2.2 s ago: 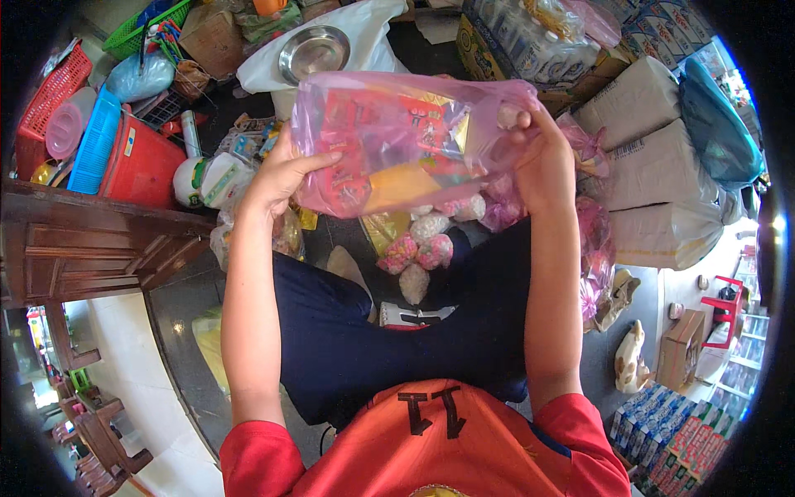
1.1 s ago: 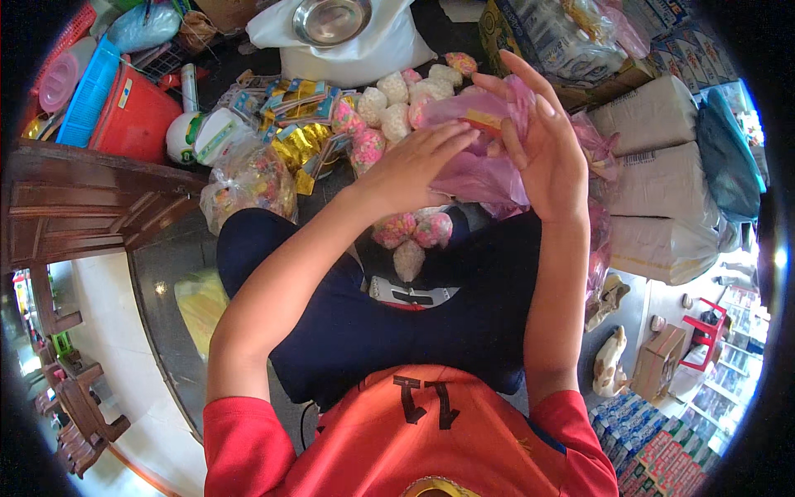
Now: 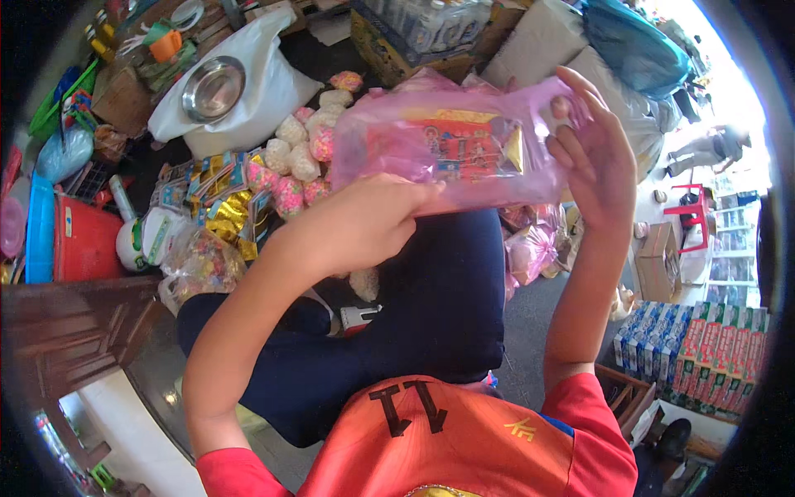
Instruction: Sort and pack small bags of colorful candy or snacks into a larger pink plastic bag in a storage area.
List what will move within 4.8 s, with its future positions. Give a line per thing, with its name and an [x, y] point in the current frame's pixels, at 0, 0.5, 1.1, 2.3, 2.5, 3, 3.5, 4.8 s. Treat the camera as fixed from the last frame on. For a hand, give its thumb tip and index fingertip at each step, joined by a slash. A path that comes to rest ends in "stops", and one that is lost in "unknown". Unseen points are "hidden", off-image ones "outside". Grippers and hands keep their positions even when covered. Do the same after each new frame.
translucent pink plastic bag: [450, 149] [399, 165] [289, 136] [253, 172] [249, 156] [300, 172] [299, 140] [363, 113]
stack of red and yellow printed paper packets: [457, 147] [396, 148] [299, 125] [268, 172] [237, 162] [320, 164] [287, 139] [365, 105]
left hand: [411, 224]/[433, 196] [359, 205]/[310, 204] [216, 111]/[219, 115] [244, 104]/[260, 110] [318, 116]/[317, 115] [390, 177]/[382, 151] [221, 106]/[232, 96] [308, 127]/[307, 128]
right hand: [594, 99]/[558, 70] [536, 76]/[502, 47] [306, 38]/[285, 17] [313, 134]/[312, 120] [304, 159]/[297, 146] [294, 169]/[288, 155] [277, 147]/[272, 128] unknown

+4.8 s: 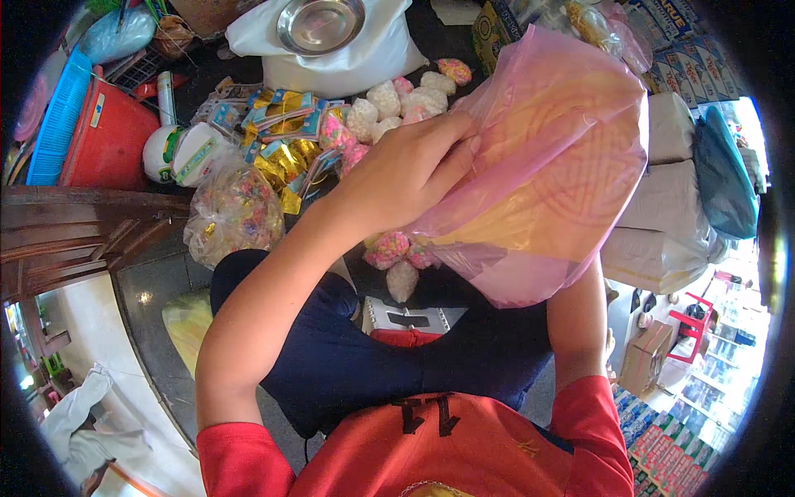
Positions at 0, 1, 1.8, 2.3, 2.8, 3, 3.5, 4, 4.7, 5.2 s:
translucent pink plastic bag: [540, 168] [524, 177] [415, 109] [423, 124] [460, 193] [447, 196] [367, 223] [387, 208] [421, 181] [428, 183]
stack of red and yellow printed paper packets: [547, 162] [533, 165] [402, 105] [410, 105] [463, 180] [460, 200] [349, 221] [377, 192] [431, 155] [438, 161]
left hand: [476, 147]/[464, 141] [529, 200]/[488, 126] [337, 49]/[418, 44] [353, 70]/[412, 70] [432, 115]/[433, 101] [442, 181]/[455, 169] [439, 256]/[453, 251] [441, 206]/[450, 190] [425, 199]/[429, 174] [418, 196]/[404, 179]

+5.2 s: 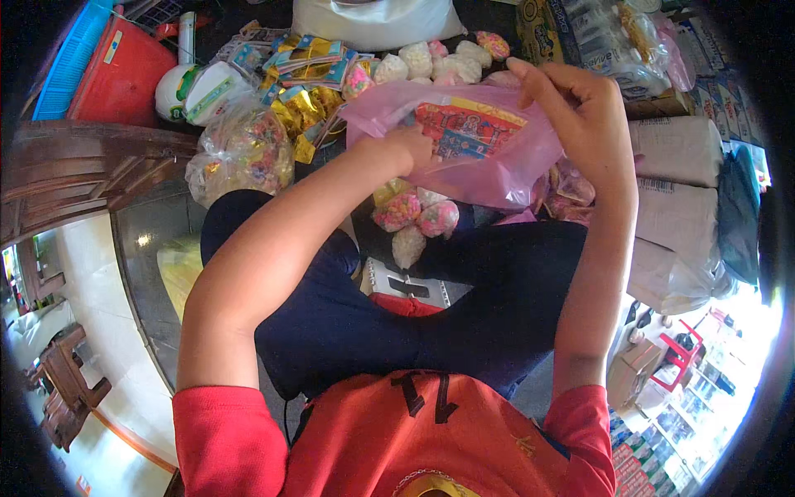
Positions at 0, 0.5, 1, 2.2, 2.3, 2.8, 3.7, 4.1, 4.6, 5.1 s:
translucent pink plastic bag: [460, 143] [468, 145] [480, 146] [502, 95] [497, 89] [439, 115] [427, 160] [425, 153] [451, 143] [451, 154]
stack of red and yellow printed paper packets: [466, 128] [461, 122] [464, 137] [496, 70] [504, 72] [454, 99] hidden hidden hidden hidden
left hand: [440, 161]/[428, 141] [474, 129]/[441, 125] [412, 202]/[405, 190] [413, 24]/outside [404, 17]/outside [460, 29]/[474, 34] [566, 77]/[545, 106] [549, 64]/[509, 98] [540, 100]/[498, 113] [539, 115]/[502, 122]
right hand: [523, 77]/[533, 97] [555, 55]/[554, 73] [565, 40]/[556, 60] [598, 46]/[596, 71] [592, 44]/[594, 72] [513, 84]/[520, 93] [410, 174]/[407, 154] [408, 186]/[401, 171] [401, 140]/[408, 118] [401, 169]/[409, 136]

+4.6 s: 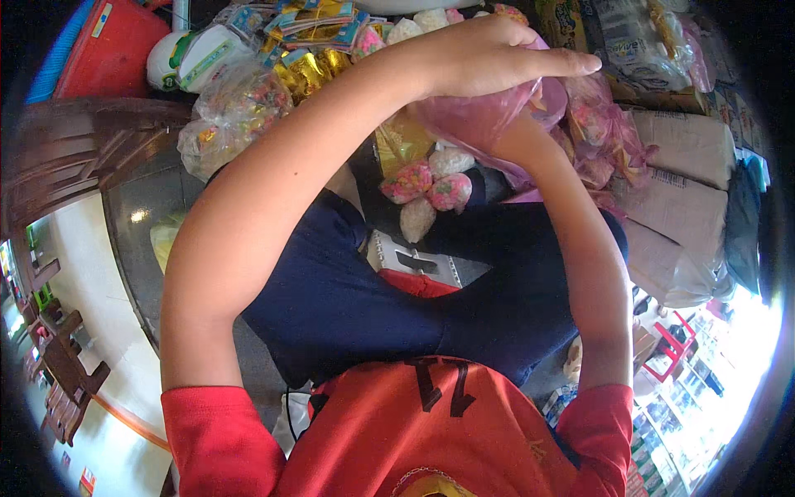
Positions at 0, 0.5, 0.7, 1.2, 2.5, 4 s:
translucent pink plastic bag: [484, 114] [481, 126] [480, 128] [499, 54] [479, 112] [451, 95]
left hand: [597, 81]/[539, 87] [590, 97]/[539, 97] [592, 97]/[537, 86] [631, 133]/[565, 117] outside/[565, 49] outside
right hand: [426, 107]/[431, 83] [423, 138]/[429, 103] [423, 124]/[434, 92] [447, 118]/[447, 95] [440, 114]/[434, 95] [375, 186]/[388, 154]

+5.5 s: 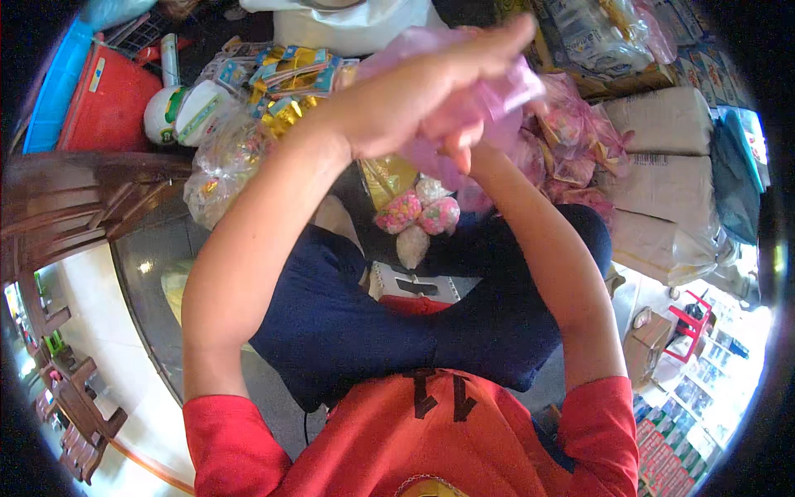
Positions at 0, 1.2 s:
translucent pink plastic bag: [460, 112] [397, 76]
left hand: [512, 30]/[508, 97] outside/[375, 3]
right hand: [420, 137]/[411, 110] [477, 111]/[505, 107]

